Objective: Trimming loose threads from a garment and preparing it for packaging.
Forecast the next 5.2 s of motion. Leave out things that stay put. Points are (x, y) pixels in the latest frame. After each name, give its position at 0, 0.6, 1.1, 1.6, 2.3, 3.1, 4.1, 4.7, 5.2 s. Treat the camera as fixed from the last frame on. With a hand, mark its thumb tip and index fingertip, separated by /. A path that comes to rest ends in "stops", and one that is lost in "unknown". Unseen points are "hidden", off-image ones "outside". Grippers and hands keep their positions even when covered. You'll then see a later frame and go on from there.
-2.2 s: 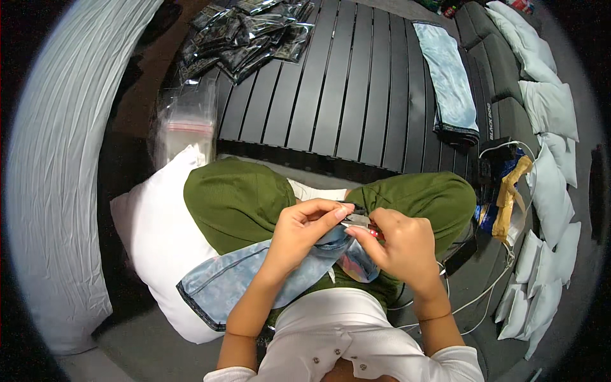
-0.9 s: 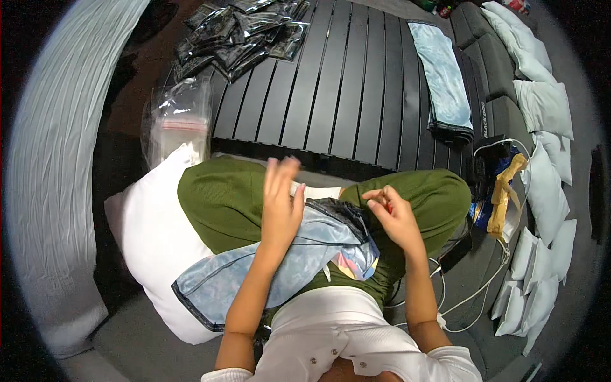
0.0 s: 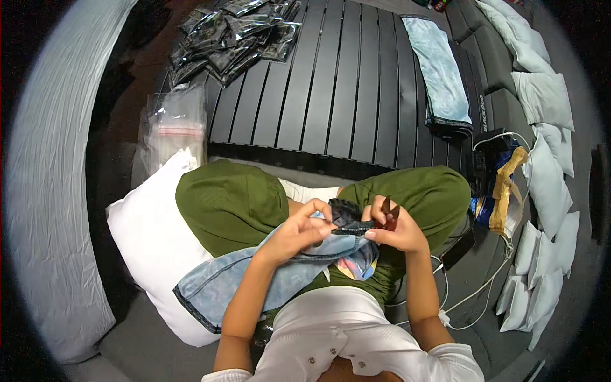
light blue and black arm sleeve: (284, 270) (291, 273) (289, 275) (292, 276) (268, 268) (259, 269) stops
red thread snips: (390, 217) (399, 207) (404, 205) (405, 203) (373, 215) (378, 232) (391, 232) (395, 230) (407, 220)
left hand: (330, 233)/(328, 221) (340, 236)/(340, 239) (340, 226)/(328, 231) (352, 235)/(350, 215) (340, 233)/(335, 202) (346, 243)/(329, 182) (348, 246)/(338, 187) (349, 248)/(340, 194) (348, 243)/(342, 199)
right hand: (364, 238)/(380, 222) (375, 228)/(392, 216) (380, 228)/(395, 216) (381, 222)/(395, 213) (355, 220)/(366, 223) (361, 248)/(378, 228) (366, 243)/(386, 229) (362, 238)/(371, 222) (384, 211)/(386, 213)

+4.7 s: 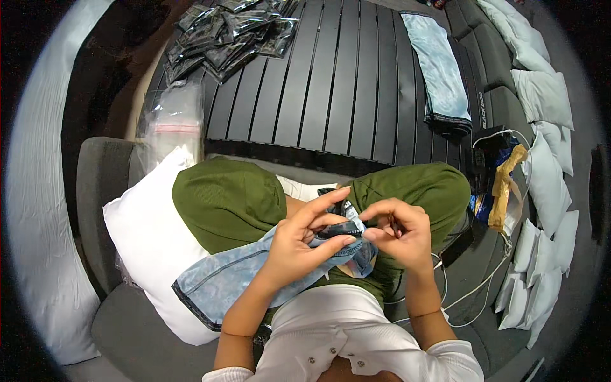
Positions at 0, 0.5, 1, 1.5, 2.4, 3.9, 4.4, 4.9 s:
light blue and black arm sleeve: (260, 267) (260, 267) (256, 263) (261, 269) (291, 273) (289, 270) (289, 272) (297, 268)
red thread snips: (395, 227) (407, 217) (390, 225) (385, 223) (407, 213) (397, 210) (370, 227) (415, 195)
left hand: (348, 246)/(339, 190) (347, 241)/(342, 196) (347, 231)/(350, 202) (342, 231)/(344, 206) (301, 254)/(274, 253) (335, 225)/(331, 238) (333, 235)/(321, 247) (319, 247)/(288, 253)
right hand: (362, 236)/(371, 219) (384, 209)/(386, 210) (358, 225)/(364, 213) (359, 237)/(366, 223) (387, 240)/(392, 223) (366, 217)/(364, 200) (346, 245)/(345, 224) (383, 219)/(393, 210)

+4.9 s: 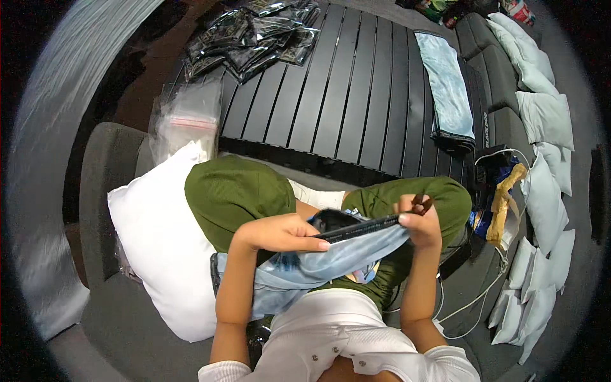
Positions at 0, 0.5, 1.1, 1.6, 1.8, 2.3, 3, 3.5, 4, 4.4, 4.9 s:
light blue and black arm sleeve: (305, 267) (300, 264) (281, 196) (277, 204) (272, 194) (263, 193) (307, 202) (181, 238) (244, 217) (223, 214) (228, 213)
red thread snips: (420, 203) (366, 210) (344, 221) (333, 255) (336, 247) (342, 245) (377, 202) (314, 191) (366, 153) (341, 188) (377, 140)
left hand: (329, 247)/(297, 252) (329, 223)/(313, 241) (201, 175)/(252, 149) (214, 202)/(255, 172) (211, 204)/(255, 172) (204, 211)/(243, 179) (268, 241)/(269, 221) (128, 346)/(77, 301) (98, 254)/(105, 240) (128, 240)/(133, 237) (148, 252)/(158, 228)
right hand: (390, 224)/(399, 217) (351, 228)/(349, 224) (333, 226)/(334, 209) (316, 275)/(327, 240) (302, 257)/(328, 217) (309, 252)/(317, 246) (347, 205)/(347, 207) (293, 202)/(299, 192) (351, 150)/(352, 161) (326, 191)/(329, 199) (378, 145)/(383, 137)

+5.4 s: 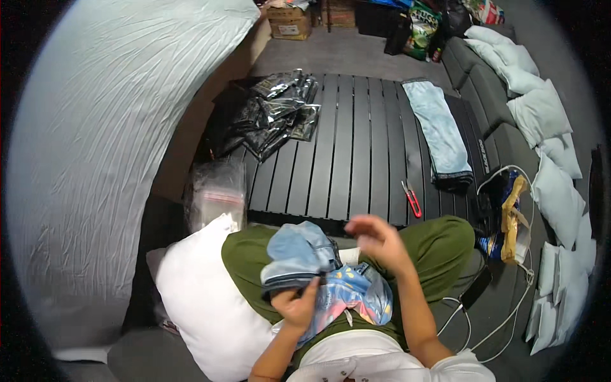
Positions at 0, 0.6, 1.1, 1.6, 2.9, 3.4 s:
light blue and black arm sleeve: (301, 253) (355, 264) (359, 252) (388, 236) (346, 133) (385, 169)
left hand: (319, 277)/(312, 273) (330, 258)/(333, 244) (410, 293)/(418, 273) (413, 319)/(432, 304) (243, 145)/(252, 152) (382, 155)/(374, 121)
right hand: (364, 241)/(364, 216) (390, 251)/(387, 252) (409, 291)/(404, 280) (380, 169)/(367, 156) (454, 146)/(455, 138) (386, 134)/(373, 128)

